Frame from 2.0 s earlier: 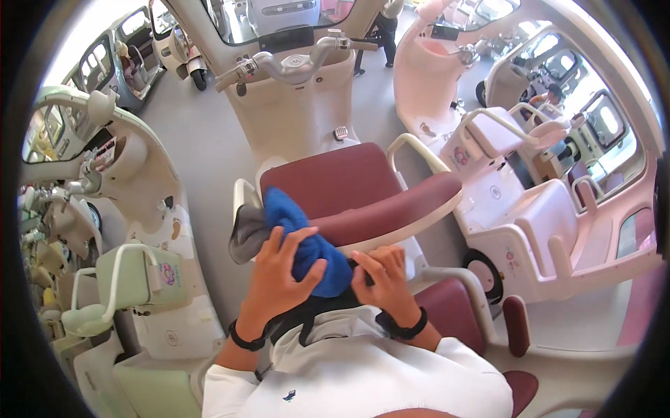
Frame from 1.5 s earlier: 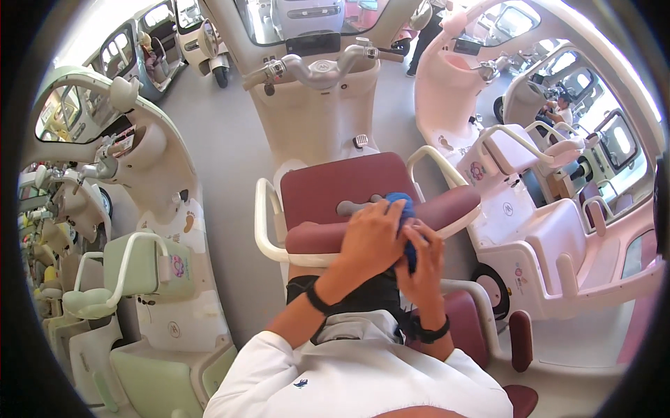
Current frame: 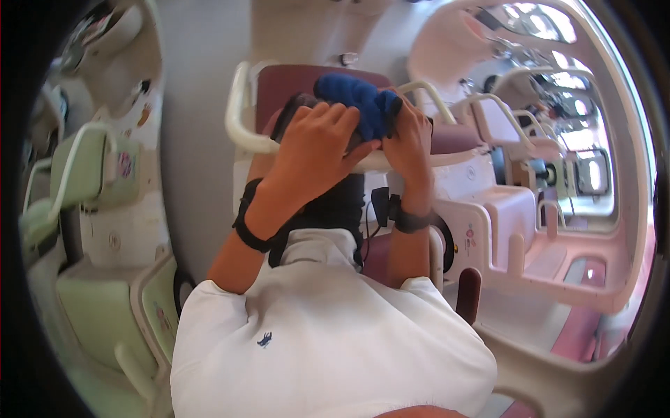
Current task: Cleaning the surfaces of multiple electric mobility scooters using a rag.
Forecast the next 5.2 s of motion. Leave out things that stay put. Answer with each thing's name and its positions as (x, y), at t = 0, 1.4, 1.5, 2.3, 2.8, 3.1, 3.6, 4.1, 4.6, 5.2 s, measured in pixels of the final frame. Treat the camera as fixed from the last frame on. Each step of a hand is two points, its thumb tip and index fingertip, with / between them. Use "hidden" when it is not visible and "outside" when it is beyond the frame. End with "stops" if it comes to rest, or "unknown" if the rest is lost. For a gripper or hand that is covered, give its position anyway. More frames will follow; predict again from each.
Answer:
blue and gray cleaning rag: (356, 104) (370, 193) (331, 184) (332, 122) (299, 121) (333, 125) (356, 137) (269, 140) (231, 137) (253, 99)
left hand: (371, 142)/(349, 125) (327, 206)/(334, 190) (294, 195)/(303, 174) (342, 156)/(340, 121) (276, 107)/(277, 100) (331, 123)/(314, 97) (366, 155)/(346, 120) (301, 129)/(287, 106) (267, 151)/(249, 135) (271, 130)/(265, 112)
right hand: (385, 116)/(379, 95) (388, 189)/(399, 189) (359, 183)/(360, 177) (378, 147)/(390, 133) (347, 125)/(334, 112) (386, 139)/(370, 126) (407, 163)/(399, 151) (305, 142)/(297, 131) (239, 133)/(236, 128) (243, 104)/(253, 94)

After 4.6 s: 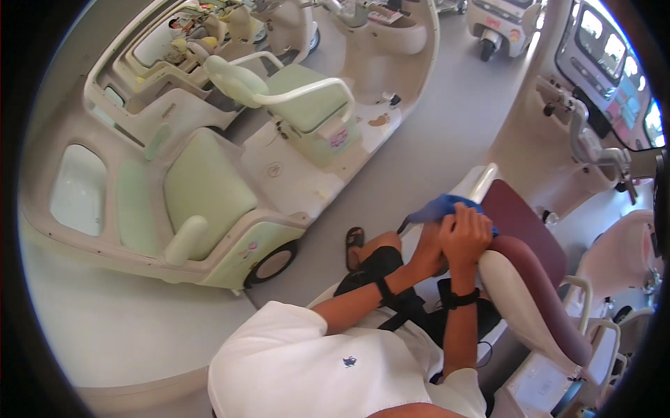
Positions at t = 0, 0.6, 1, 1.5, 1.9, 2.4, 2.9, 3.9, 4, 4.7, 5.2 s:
blue and gray cleaning rag: (448, 209) (480, 196) (499, 229) (495, 241) (461, 218) (270, 111) (315, 116) (358, 114) (374, 104) (435, 11) (436, 42)
left hand: (459, 243)/(459, 220) (473, 231)/(479, 213) (481, 251)/(494, 237) (483, 253)/(495, 243) (433, 221)/(449, 210) (274, 127)/(266, 117) (315, 132)/(312, 129) (355, 123)/(349, 124) (366, 110)/(368, 120) (439, 38)/(438, 34) (445, 71)/(443, 71)
right hand: (458, 213)/(459, 207) (474, 194)/(484, 193) (482, 238)/(499, 227) (485, 240)/(501, 233) (444, 210)/(452, 203) (272, 125)/(266, 113) (317, 132)/(315, 123) (369, 113)/(365, 104) (381, 103)/(377, 91) (437, 9)/outside (441, 28)/(436, 19)

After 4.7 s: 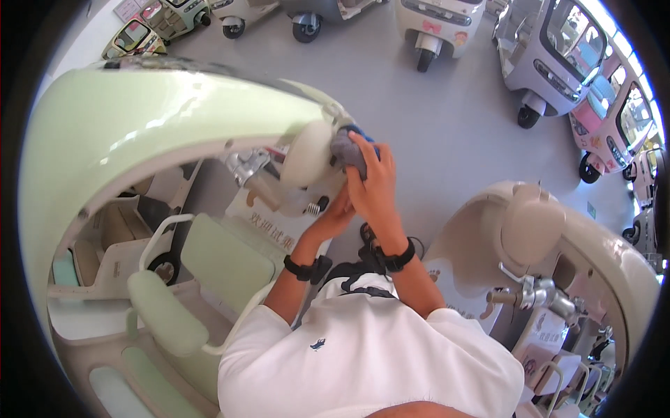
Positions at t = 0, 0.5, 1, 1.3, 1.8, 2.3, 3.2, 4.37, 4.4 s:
blue and gray cleaning rag: (352, 149) (361, 152) (345, 132) (344, 147) (314, 144) (287, 135) (262, 119) (206, 117) (196, 115)
left hand: (361, 203)/(360, 176) (376, 189)/(374, 177) (381, 162)/(360, 142) (388, 148)/(375, 137) (356, 139)/(335, 139) (326, 129)/(311, 130) (284, 102)/(275, 108) (212, 113)/(209, 125) (204, 110)/(202, 121)
right hand: (353, 167)/(356, 135) (366, 150)/(357, 127) (346, 131)/(345, 117) (350, 152)/(345, 147) (323, 144)/(317, 140) (299, 121)/(276, 114) (273, 114)/(255, 113) (212, 103)/(201, 108) (205, 102)/(194, 106)

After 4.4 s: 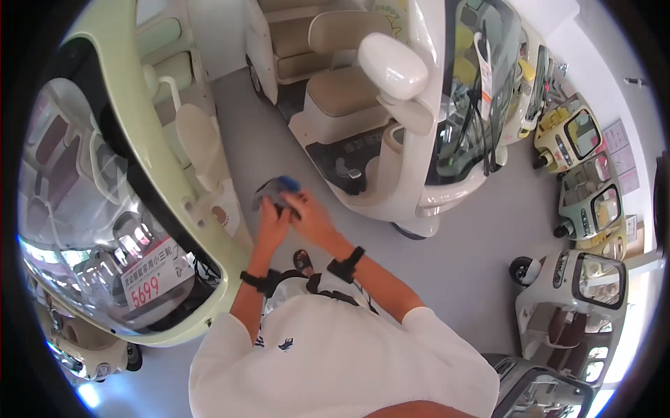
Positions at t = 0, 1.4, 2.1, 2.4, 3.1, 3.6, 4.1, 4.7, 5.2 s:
blue and gray cleaning rag: (277, 194) (447, 127) (390, 113) (384, 104) (352, 47) (374, 40) (368, 40) (373, 40) (365, 39)
left hand: (288, 208)/(278, 198) (407, 134)/(427, 125) (381, 106)/(393, 97) (364, 99)/(374, 97) (337, 45)/(336, 40) (362, 35)/(359, 46) (359, 35)/(357, 44) (362, 36)/(371, 41) (363, 30)/(365, 43)
right hand: (292, 214)/(286, 195) (450, 126)/(479, 135) (421, 104)/(453, 121) (412, 103)/(426, 103) (371, 50)/(378, 47) (382, 37)/(396, 36) (382, 39)/(390, 36) (382, 43)/(387, 38) (363, 37)/(373, 36)

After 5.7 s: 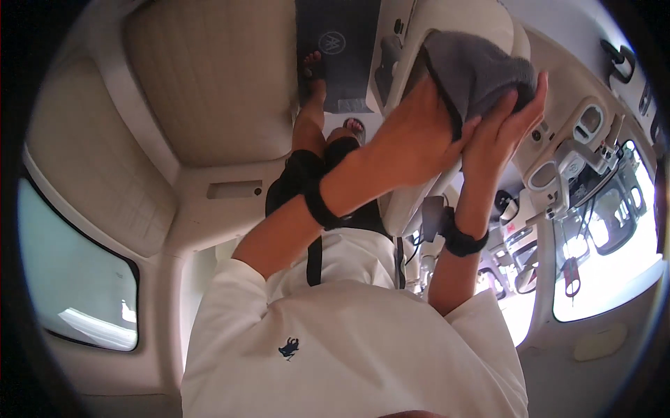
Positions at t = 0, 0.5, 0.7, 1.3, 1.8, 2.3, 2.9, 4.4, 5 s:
blue and gray cleaning rag: (476, 75) (492, 40) (481, 47) (472, 135) (438, 149) (427, 172) (476, 113) (467, 146) (433, 166)
left hand: (475, 129)/(463, 89) (503, 68)/(490, 22) (501, 39)/(476, 10) (463, 151)/(459, 118) (418, 151)/(440, 127) (422, 158)/(441, 148) (466, 86)/(509, 74) (462, 170)/(478, 156) (445, 153)/(459, 147)
right hand: (511, 91)/(540, 77) (497, 72)/(520, 54) (499, 67)/(526, 54) (416, 153)/(448, 153) (404, 172)/(422, 179) (423, 185)/(442, 191) (437, 109)/(460, 123) (420, 122)/(452, 142) (421, 143)/(460, 161)

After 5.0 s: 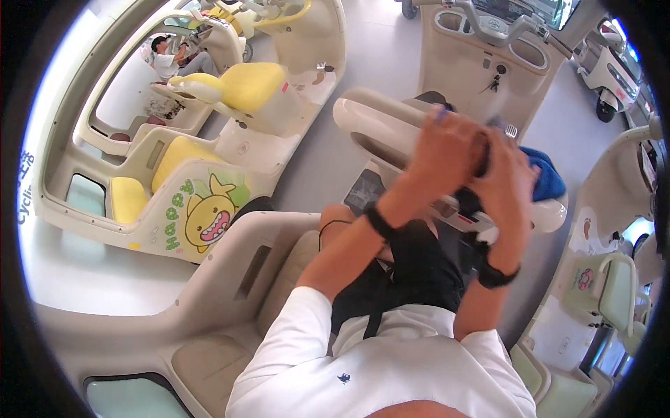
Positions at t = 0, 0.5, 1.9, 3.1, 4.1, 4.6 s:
blue and gray cleaning rag: (497, 162) (387, 103) (478, 131) (405, 121) (439, 157) (508, 191)
left hand: (481, 148)/(477, 136) (345, 102)/(343, 77) (458, 142)/(459, 95) (377, 146)/(375, 105) unknown
right hand: (475, 171)/(487, 134) (363, 118)/(352, 86) (482, 152)/(495, 118) (409, 153)/(404, 119) (462, 170)/(461, 124) (535, 214)/(530, 172)

